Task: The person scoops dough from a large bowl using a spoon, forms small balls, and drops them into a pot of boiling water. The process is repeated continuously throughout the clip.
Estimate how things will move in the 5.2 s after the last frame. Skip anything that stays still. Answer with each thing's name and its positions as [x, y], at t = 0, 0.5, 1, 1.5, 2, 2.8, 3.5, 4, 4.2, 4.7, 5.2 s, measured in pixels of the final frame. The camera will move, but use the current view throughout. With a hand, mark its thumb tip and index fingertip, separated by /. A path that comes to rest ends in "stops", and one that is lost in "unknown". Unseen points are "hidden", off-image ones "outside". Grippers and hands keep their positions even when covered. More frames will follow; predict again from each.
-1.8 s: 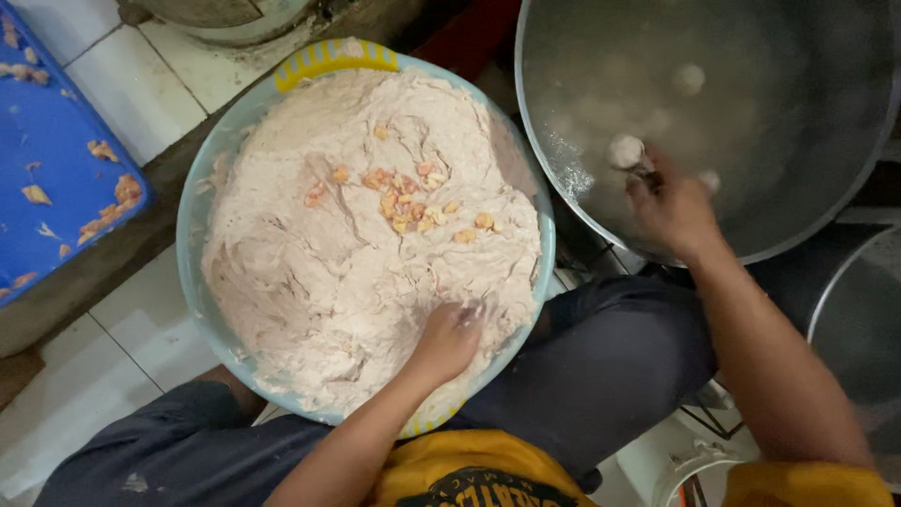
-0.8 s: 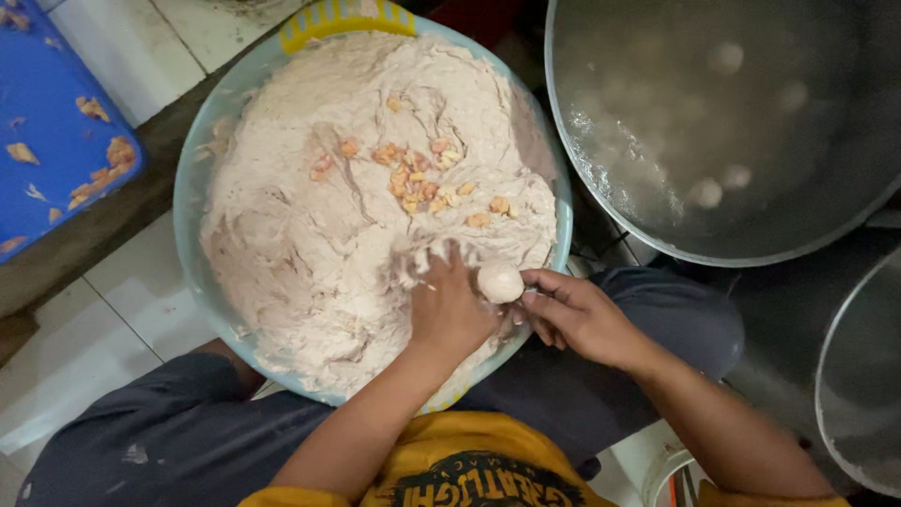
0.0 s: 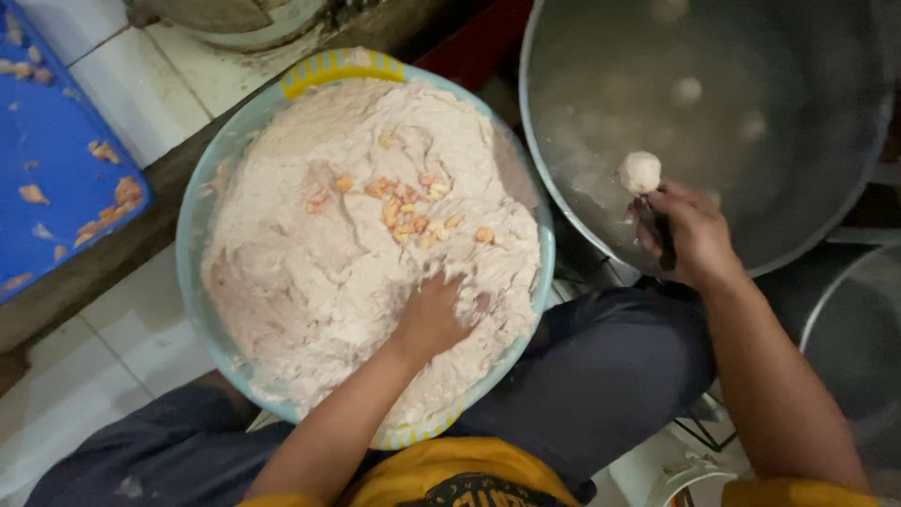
metal scoop with black handle: [652, 208] [705, 162] [528, 306] [544, 292] [690, 178] [530, 307] [622, 161] [571, 256] [526, 303] [543, 288] [533, 291]
pale dough ball: hidden [465, 304] [485, 309] [523, 279] hidden hidden hidden hidden hidden hidden hidden
pale dough ball: hidden hidden hidden hidden hidden [489, 306] [603, 146] hidden hidden hidden hidden
pale dough ball: hidden hidden hidden hidden hidden hidden hidden [481, 301] [494, 301] [472, 283] hidden
left hand: [485, 297]/[466, 272] [491, 305]/[473, 301] [508, 308]/[496, 289] [499, 329]/[484, 296] [517, 334]/[507, 327] [506, 307]/[492, 290] [505, 329]/[505, 325] [508, 297]/[495, 279] [512, 313]/[504, 294] [475, 309]/[458, 288] [455, 320]/[490, 297]
right hand: [650, 189]/[622, 185] [685, 151]/[698, 140] [529, 330]/[524, 280] [542, 299]/[522, 284] [671, 180]/[690, 141] [535, 326]/[529, 276] [607, 163]/[618, 123] [565, 276]/[562, 247] [524, 318]/[519, 277] [541, 304]/[541, 263] [505, 305]/[524, 274]

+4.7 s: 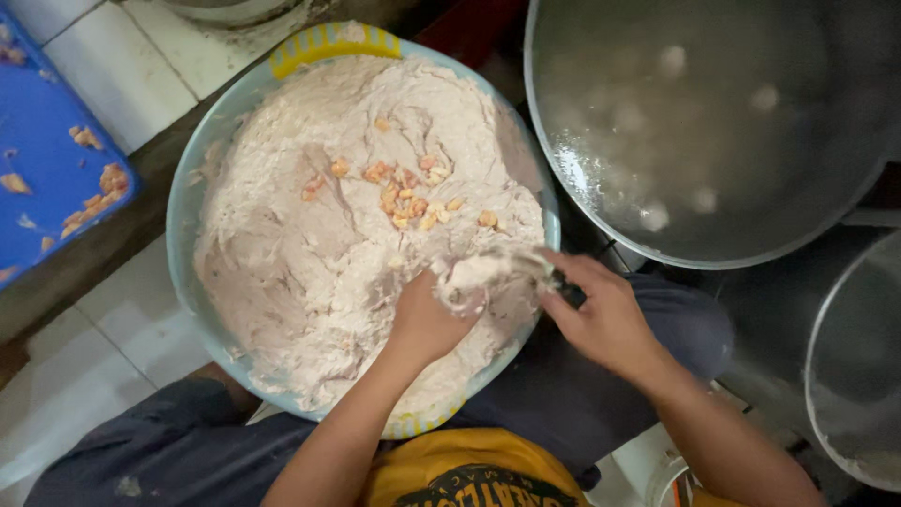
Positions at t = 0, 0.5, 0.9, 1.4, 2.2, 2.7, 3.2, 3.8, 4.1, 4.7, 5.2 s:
metal scoop with black handle: [549, 277] [539, 281] [546, 278] [597, 291] [670, 168] [697, 166] [598, 241] [526, 305] [540, 301] [511, 293] [652, 197]
pale dough ball: hidden hidden hidden hidden hidden [466, 287] [465, 279] [496, 302] [511, 295] [447, 314] hidden
left hand: [480, 298]/[462, 276] [460, 311]/[495, 287] [452, 327]/[477, 303] [435, 288]/[427, 273] [444, 318]/[428, 279] [490, 306]/[475, 283] [494, 286]/[480, 260] [515, 317]/[485, 298] [472, 321]/[438, 307] [455, 360]/[443, 352] [485, 308]/[481, 309]
right hand: [547, 294]/[548, 252] [511, 295]/[529, 264] [528, 292]/[536, 265] [563, 307]/[568, 282] [646, 181]/[676, 167] [683, 186]/[709, 157] [603, 264]/[603, 240] [523, 319]/[505, 306] [541, 309]/[522, 307] [513, 313]/[501, 271] [648, 210]/[661, 188]

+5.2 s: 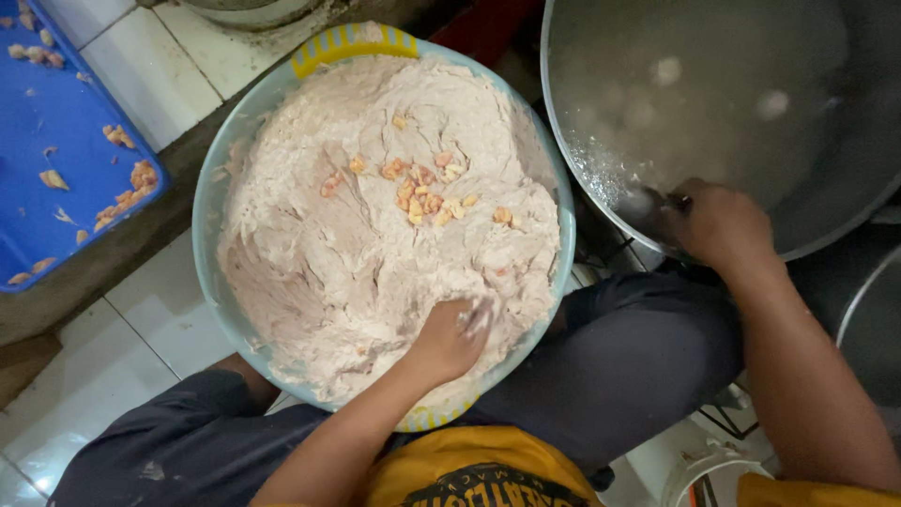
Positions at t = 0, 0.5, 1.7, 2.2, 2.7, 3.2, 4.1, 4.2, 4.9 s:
metal scoop with black handle: [667, 201] [555, 291] [596, 262] [544, 310] [655, 167] [547, 300] [705, 155] [718, 154] [580, 267]
pale dough ball: hidden hidden [500, 305] [516, 300] [631, 151] hidden hidden hidden hidden
pale dough ball: hidden hidden hidden hidden hidden [506, 305] [687, 136] [705, 133] hidden
left hand: [496, 311]/[492, 312] [514, 306]/[503, 278] [524, 304]/[507, 291] [520, 319]/[495, 278] [497, 302]/[492, 310] [522, 309]/[516, 288] [539, 314]/[535, 279] [535, 302]/[523, 273] [540, 286]/[526, 264]
right hand: [663, 214]/[677, 192] [558, 314]/[550, 272] [600, 275]/[595, 236] [540, 326]/[523, 286] [639, 174]/[649, 137] [552, 322]/[545, 277] [687, 153]/[703, 120] [692, 162]/[718, 119] [587, 294]/[582, 240]

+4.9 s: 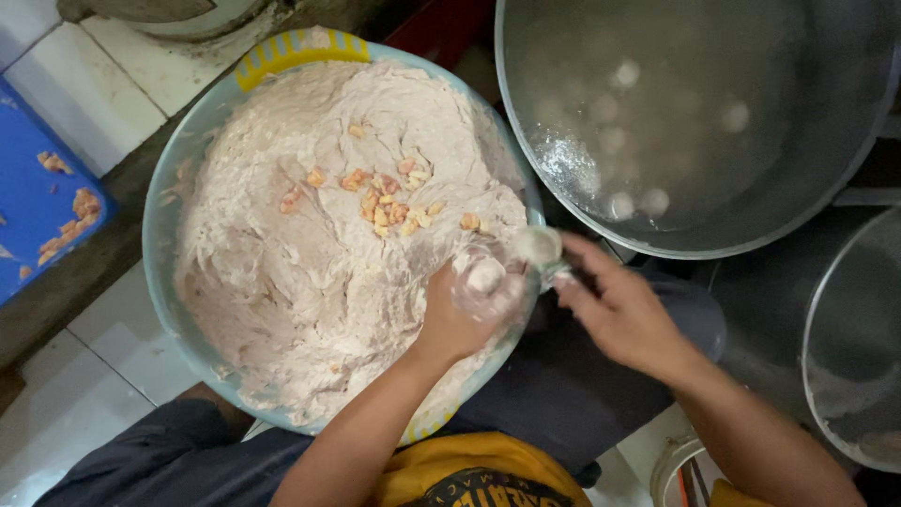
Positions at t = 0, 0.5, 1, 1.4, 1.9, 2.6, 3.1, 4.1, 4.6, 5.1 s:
metal scoop with black handle: [552, 262] [525, 299] [598, 158] [562, 232] [521, 280] [604, 153] [544, 274] [598, 203] [705, 118] [641, 178]
pale dough ball: [483, 276] [497, 287] [579, 139] hidden hidden hidden hidden hidden hidden hidden
left hand: [514, 284]/[499, 262] [510, 289]/[495, 278] [507, 305]/[492, 300] [507, 274]/[491, 254] [509, 300]/[466, 267] [499, 308]/[486, 301] [497, 284]/[496, 275] [495, 314]/[505, 303] [483, 264]/[469, 232] [484, 335]/[478, 319]
right hand: [560, 289]/[552, 235] [533, 315]/[517, 272] [596, 170]/[590, 136] [568, 245]/[557, 216] [526, 289]/[505, 261] [599, 176]/[601, 148] [554, 293]/[546, 247] [596, 200]/[588, 167] [674, 116]/[697, 100] [625, 198]/[645, 174]

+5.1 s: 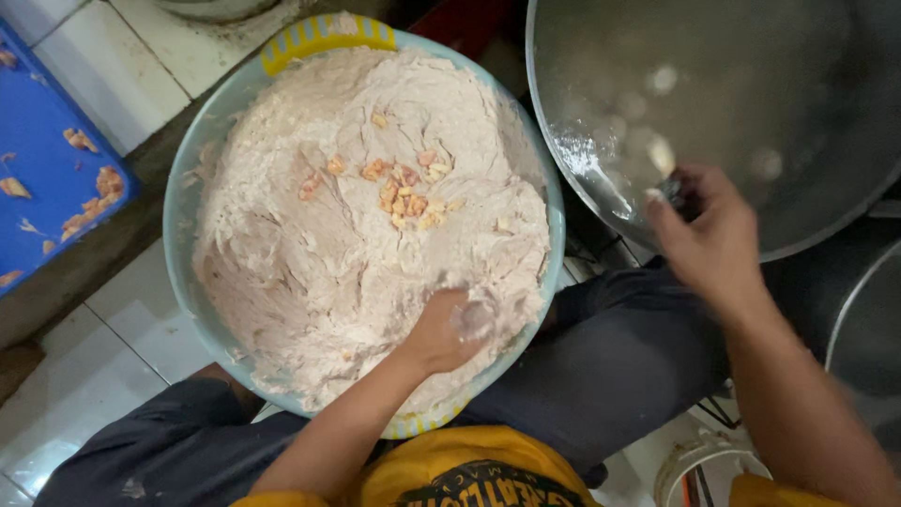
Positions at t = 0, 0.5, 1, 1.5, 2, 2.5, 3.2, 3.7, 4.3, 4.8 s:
metal scoop with black handle: [669, 179] [567, 270] [531, 308] [612, 164] [621, 182] [533, 295] [608, 167] [622, 94] [544, 253] [677, 99]
pale dough ball: [476, 317] [483, 284] [503, 299] [596, 142] hidden hidden hidden hidden hidden hidden
pale dough ball: hidden hidden hidden hidden hidden [503, 286] [585, 136] hidden hidden hidden
pale dough ball: hidden hidden hidden hidden hidden hidden hidden hidden [520, 240] [649, 84]
left hand: [498, 331]/[493, 314] [516, 286]/[493, 272] [520, 294]/[505, 288] [502, 318]/[489, 301] [502, 274]/[493, 244] [522, 296]/[505, 284] [528, 277]/[507, 238] [510, 245]/[503, 227] [535, 263]/[511, 245] [436, 249]/[405, 263]
right hand: [651, 198]/[673, 175] [573, 292]/[568, 274] [536, 326]/[516, 290] [607, 167]/[591, 158] [617, 203]/[616, 172] [539, 307]/[525, 264] [610, 159]/[584, 140] [609, 103]/[617, 60] [547, 266]/[531, 236] [663, 92]/[675, 51]

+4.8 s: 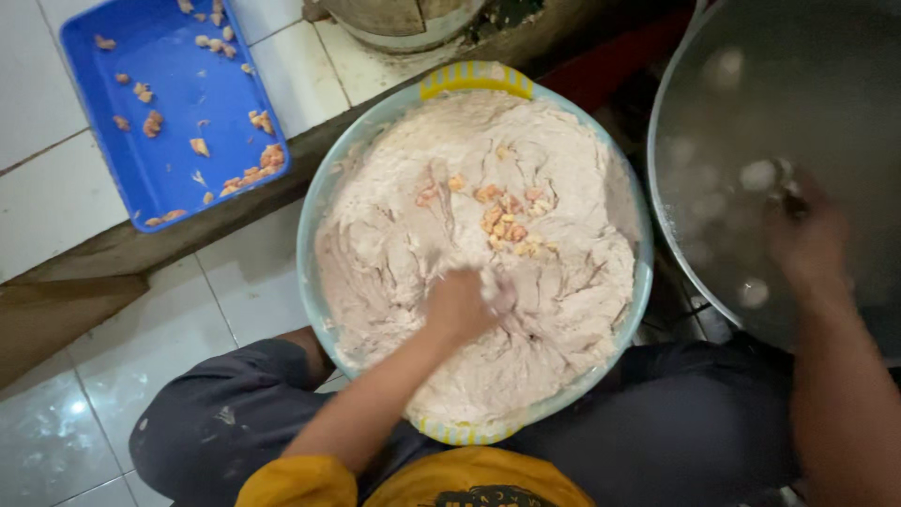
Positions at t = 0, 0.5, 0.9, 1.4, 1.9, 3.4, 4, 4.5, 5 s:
metal scoop with black handle: [786, 193] [798, 220] [790, 223] [621, 324] [638, 301] [749, 280] [767, 265] [756, 278] [618, 334]
pale dough ball: hidden hidden [536, 298] [561, 315] [616, 285] hidden hidden hidden hidden
pale dough ball: hidden hidden hidden hidden hidden hidden [516, 304] [557, 304] [580, 320]
left hand: [514, 281]/[481, 287] [495, 275]/[467, 261] [560, 313]/[549, 292] [586, 324]/[572, 303] [552, 332]/[530, 302] [459, 312]/[446, 291] [540, 320]/[522, 296] [589, 330]/[576, 292] [590, 328]/[581, 313]
right hand: [772, 184]/[790, 149] [748, 217]/[791, 209] [764, 231]/[798, 216] [626, 348]/[621, 315] [641, 309]/[626, 276] [721, 287]/[723, 222] [751, 276]/[759, 259] [737, 298]/[760, 270] [621, 354]/[623, 302]

